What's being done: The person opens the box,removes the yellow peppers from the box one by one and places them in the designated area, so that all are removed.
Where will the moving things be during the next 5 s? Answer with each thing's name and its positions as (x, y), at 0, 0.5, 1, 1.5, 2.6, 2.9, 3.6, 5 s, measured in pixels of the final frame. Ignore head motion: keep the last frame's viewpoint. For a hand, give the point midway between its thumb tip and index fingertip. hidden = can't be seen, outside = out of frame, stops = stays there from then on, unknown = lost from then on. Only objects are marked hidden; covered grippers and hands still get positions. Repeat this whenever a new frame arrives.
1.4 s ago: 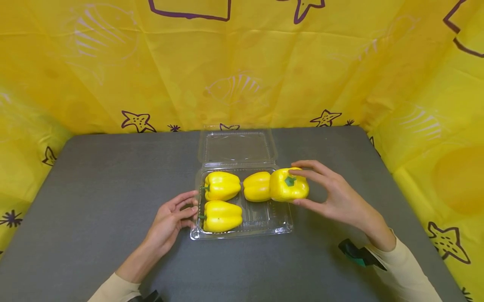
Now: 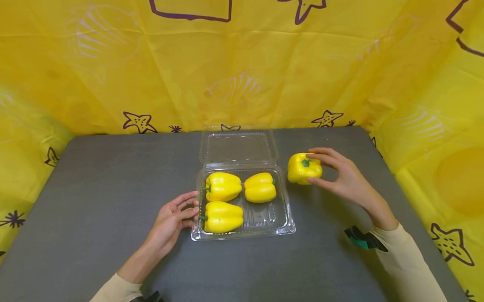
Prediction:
right hand: (307, 170) (305, 167) (303, 164) (300, 161) (302, 158) (302, 158) (302, 158) (309, 155)

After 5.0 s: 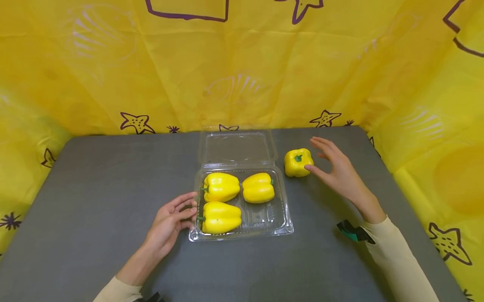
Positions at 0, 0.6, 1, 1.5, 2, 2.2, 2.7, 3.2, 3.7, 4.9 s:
right hand: (308, 155) (285, 169) (274, 175) (266, 185) (264, 188) (263, 188) (262, 190) stops

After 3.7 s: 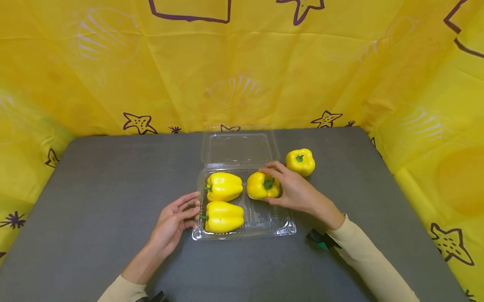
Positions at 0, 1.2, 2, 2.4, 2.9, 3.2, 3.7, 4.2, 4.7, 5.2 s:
yellow bell pepper: (263, 185) (265, 186) (266, 184) (269, 182) (274, 179) (276, 178) (283, 176) (288, 176) (295, 172) (299, 171)
right hand: (261, 186) (260, 188) (261, 184) (264, 184) (270, 181) (273, 180) (280, 178) (285, 179) (293, 175) (298, 173)

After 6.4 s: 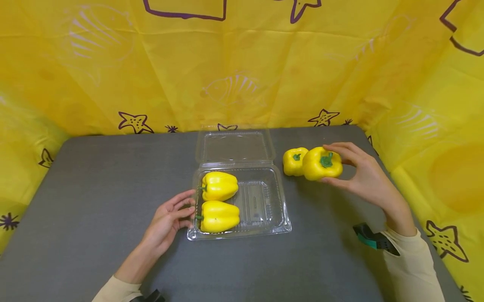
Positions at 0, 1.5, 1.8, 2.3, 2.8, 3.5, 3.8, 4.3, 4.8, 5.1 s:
right hand: (323, 166) (330, 162) (328, 161) (329, 159) (330, 158) (330, 155) (325, 156) (319, 159) (313, 161) (309, 164)

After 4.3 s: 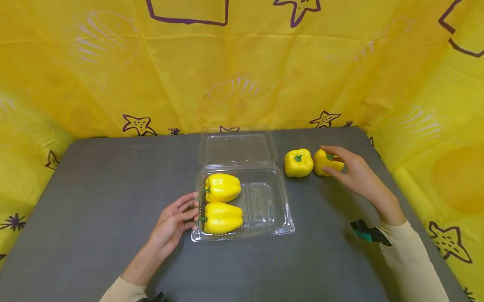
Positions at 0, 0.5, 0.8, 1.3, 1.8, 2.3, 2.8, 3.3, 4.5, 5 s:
right hand: (321, 160) (315, 162) (311, 165) (303, 169) (293, 174) (284, 182) (268, 190) (247, 196) (207, 226) (205, 231)

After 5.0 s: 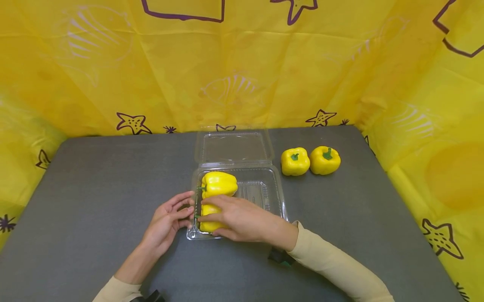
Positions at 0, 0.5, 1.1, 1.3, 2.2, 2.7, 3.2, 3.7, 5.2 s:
yellow bell pepper: (219, 216) (219, 216) (222, 214) (226, 213) (233, 211) (238, 210) (241, 207) (246, 203) (261, 191)
right hand: (202, 231) (203, 230) (215, 229) (220, 225) (229, 220) (234, 216) (239, 214) (244, 210) (264, 200)

